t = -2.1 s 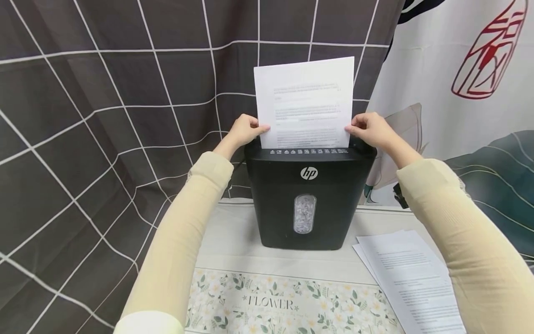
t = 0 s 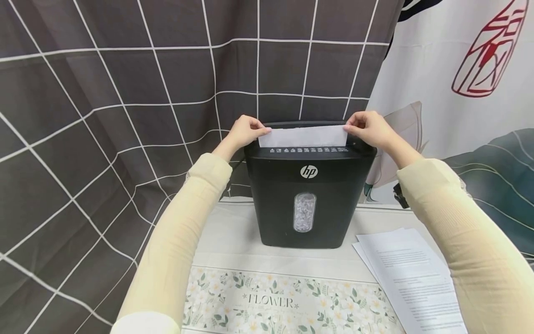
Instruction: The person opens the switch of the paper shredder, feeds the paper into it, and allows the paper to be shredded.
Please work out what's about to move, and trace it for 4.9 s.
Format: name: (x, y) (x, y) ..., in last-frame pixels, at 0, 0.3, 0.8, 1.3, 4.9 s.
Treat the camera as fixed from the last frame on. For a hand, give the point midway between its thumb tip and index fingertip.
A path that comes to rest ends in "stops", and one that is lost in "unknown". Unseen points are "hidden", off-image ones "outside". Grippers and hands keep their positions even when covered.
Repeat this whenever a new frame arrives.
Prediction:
left hand: (270, 131) (270, 133) (272, 132) (286, 131) (387, 285)
right hand: (352, 129) (351, 130) (354, 130) (364, 128) unknown

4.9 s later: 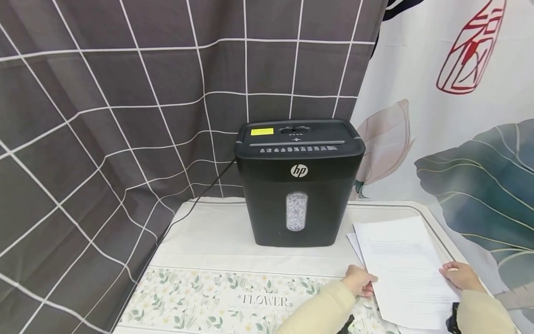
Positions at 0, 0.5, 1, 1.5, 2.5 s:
printed paper sheet: (406, 271) (393, 248) (388, 226) (364, 224) hidden
left hand: (379, 280) (370, 257) (350, 245) (330, 230) unknown

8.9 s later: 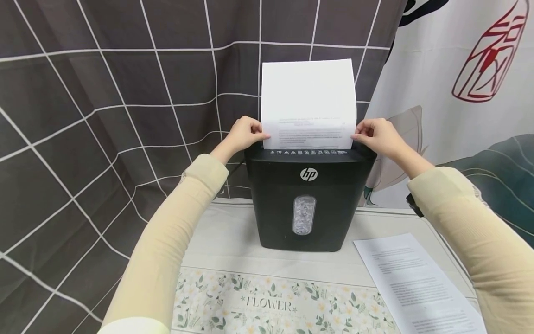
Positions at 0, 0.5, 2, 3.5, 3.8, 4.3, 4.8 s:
printed paper sheet: (309, 106) (310, 108) (310, 131) hidden hidden hidden hidden
left hand: (269, 136) (269, 132) (270, 133) (274, 140) (284, 147) (311, 177) (334, 233)
right hand: (360, 135) (361, 133) (363, 135) (360, 141) (363, 145) (376, 147) (395, 188)

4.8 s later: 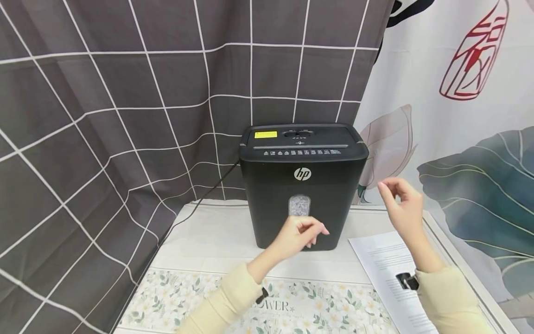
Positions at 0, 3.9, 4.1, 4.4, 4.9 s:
printed paper sheet: (394, 283) (386, 243) (377, 244) (359, 235) (338, 229)
left hand: (329, 231) (351, 260) (340, 256) (324, 249) (299, 234)

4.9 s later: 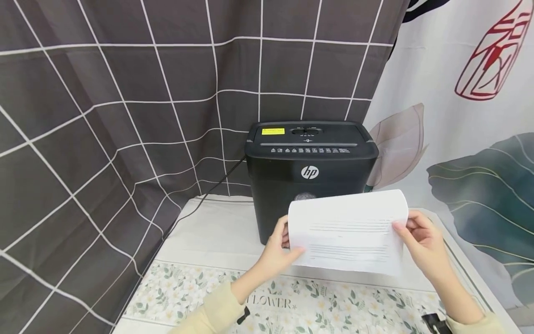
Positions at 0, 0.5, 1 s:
printed paper sheet: (347, 231) (328, 220) (318, 196)
left hand: (304, 233) (280, 221) (265, 201)
right hand: (400, 223) (383, 211) (384, 186)

